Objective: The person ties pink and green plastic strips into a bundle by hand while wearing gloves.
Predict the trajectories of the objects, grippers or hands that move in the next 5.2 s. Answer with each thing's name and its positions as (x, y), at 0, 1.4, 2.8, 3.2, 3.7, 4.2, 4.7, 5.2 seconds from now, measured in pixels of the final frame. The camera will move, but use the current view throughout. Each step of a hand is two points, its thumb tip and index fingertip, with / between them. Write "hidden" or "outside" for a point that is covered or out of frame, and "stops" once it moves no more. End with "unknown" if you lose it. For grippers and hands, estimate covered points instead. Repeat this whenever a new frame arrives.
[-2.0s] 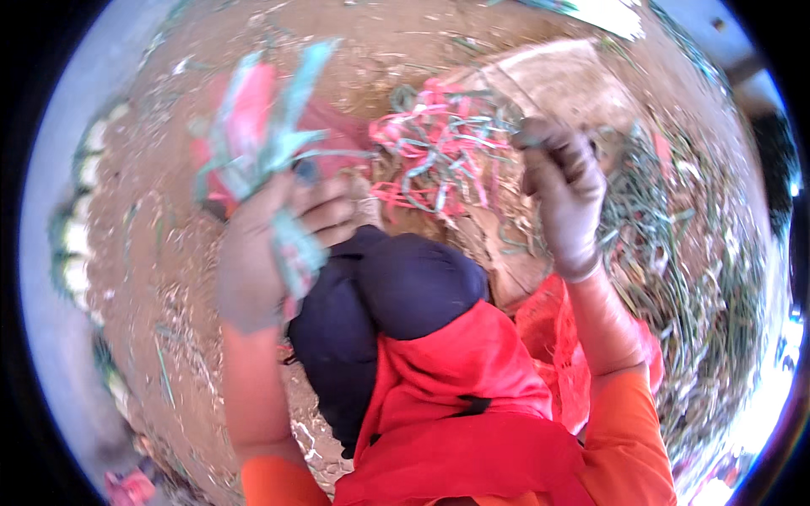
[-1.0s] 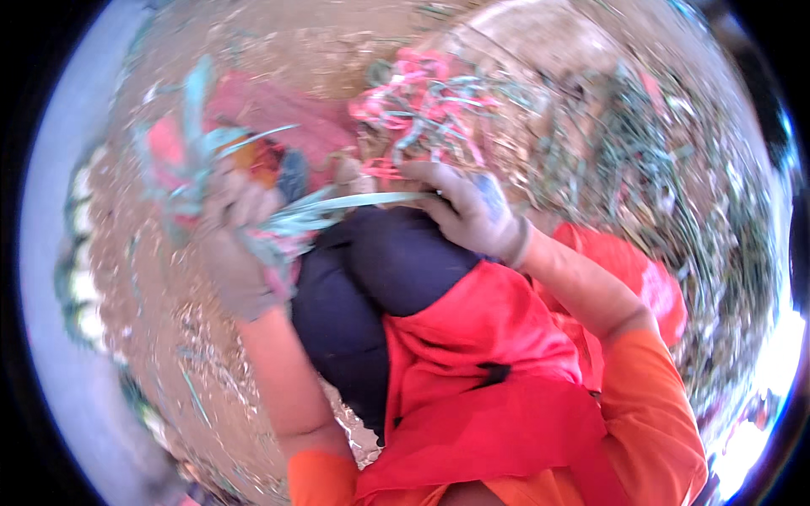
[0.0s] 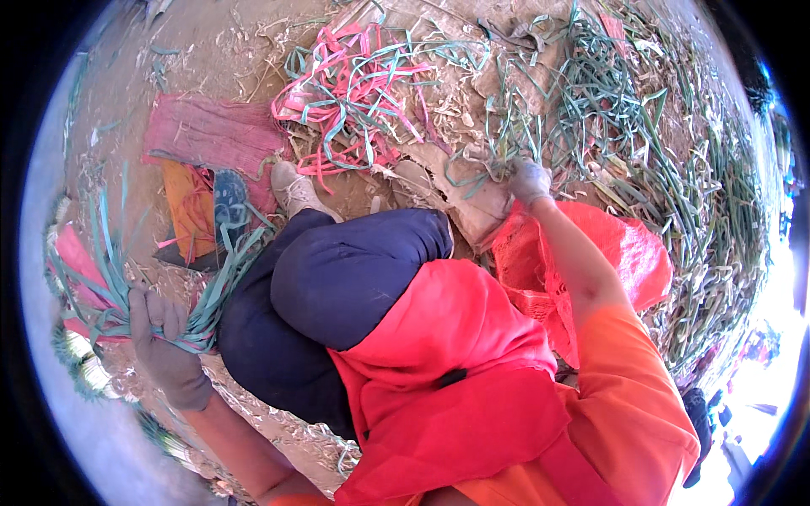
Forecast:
bundle of green and pink plastic strips: (133, 314) (189, 194) (152, 250) (146, 251) (138, 253) (147, 243) (148, 251) (146, 254)
green plastic strip: (506, 145) (270, 217) hidden hidden hidden hidden hidden hidden
green plastic strip: hidden hidden hidden hidden hidden hidden (496, 141) (528, 109)
left hand: (138, 295)/(146, 284) (192, 190)/(223, 177) (148, 226)/(155, 215) (144, 228)/(152, 211) (143, 231)/(151, 217) (153, 221)/(166, 201) (155, 230)/(165, 212) (153, 226)/(166, 215)
right hand: (513, 168)/(516, 159) (307, 206)/(292, 205) (506, 146)/(503, 129) (297, 197)/(276, 154) (295, 135)/(292, 120) (276, 137)/(265, 124) (500, 164)/(498, 157) (545, 114)/(542, 109)

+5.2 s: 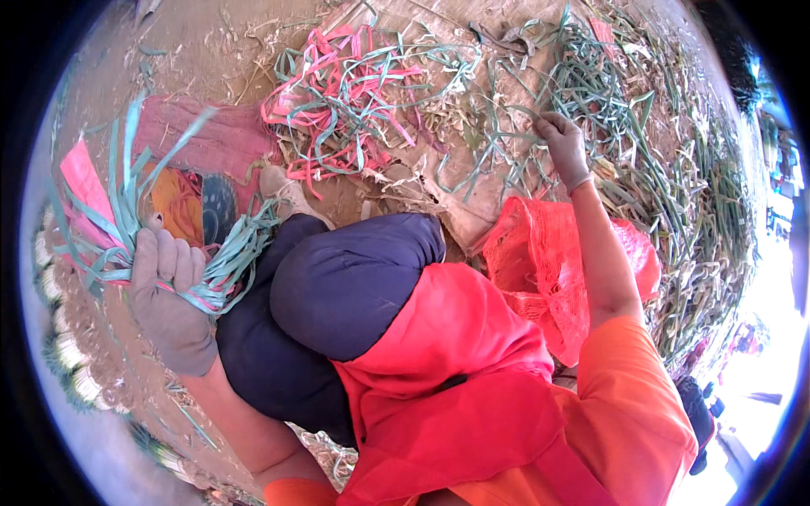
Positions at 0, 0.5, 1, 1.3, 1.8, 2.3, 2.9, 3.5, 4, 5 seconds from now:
bundle of green and pink plastic strips: (137, 263) (135, 263) (138, 263) (166, 203) (147, 228) (147, 317) (129, 413) (134, 301) (135, 295) (146, 242)
green plastic strip: (521, 114) (556, 101) (517, 49) (344, 54) (225, 172) (323, 215) (340, 194) hidden hidden hidden
green plastic strip: hidden hidden hidden hidden hidden (466, 176) (466, 176) (420, 119) (343, 105) (343, 105)
green plastic strip: hidden hidden hidden hidden hidden hidden hidden (505, 124) (505, 124) (418, 49)
left hand: (143, 233)/(156, 221) (143, 237)/(155, 231) (149, 233)/(164, 233) (173, 193)/(202, 182) (153, 221)/(173, 201) (137, 311)/(139, 300) (93, 402)/(100, 404) (142, 277)/(151, 263) (146, 276)/(154, 260) (170, 230)/(186, 232)
right hand: (539, 119)/(535, 114) (601, 93)/(589, 82) (549, 54)/(547, 45) (306, 72)/(316, 63) (176, 253)/(173, 267) (465, 106)/(456, 104) (484, 175)/(478, 165) (419, 165)/(410, 148) (511, 168)/(521, 153) (423, 82)/(407, 87)

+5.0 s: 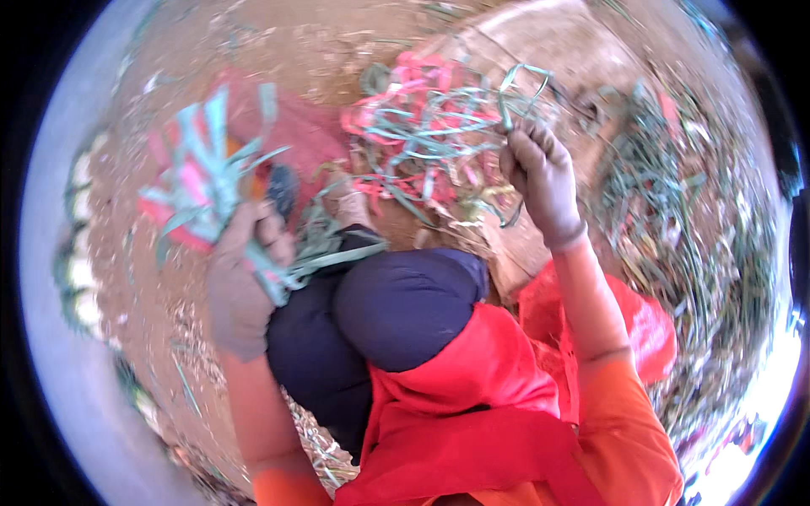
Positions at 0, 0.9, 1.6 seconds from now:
bundle of green and pink plastic strips: (221, 209) (187, 229) (143, 321)
green plastic strip: (513, 108) (339, 239) (351, 204)
left hand: (250, 206)/(266, 213) (217, 228)/(225, 217) (94, 310)/(97, 310)
right hand: (512, 140)/(497, 141) (425, 236)/(420, 227) (595, 235)/(602, 232)

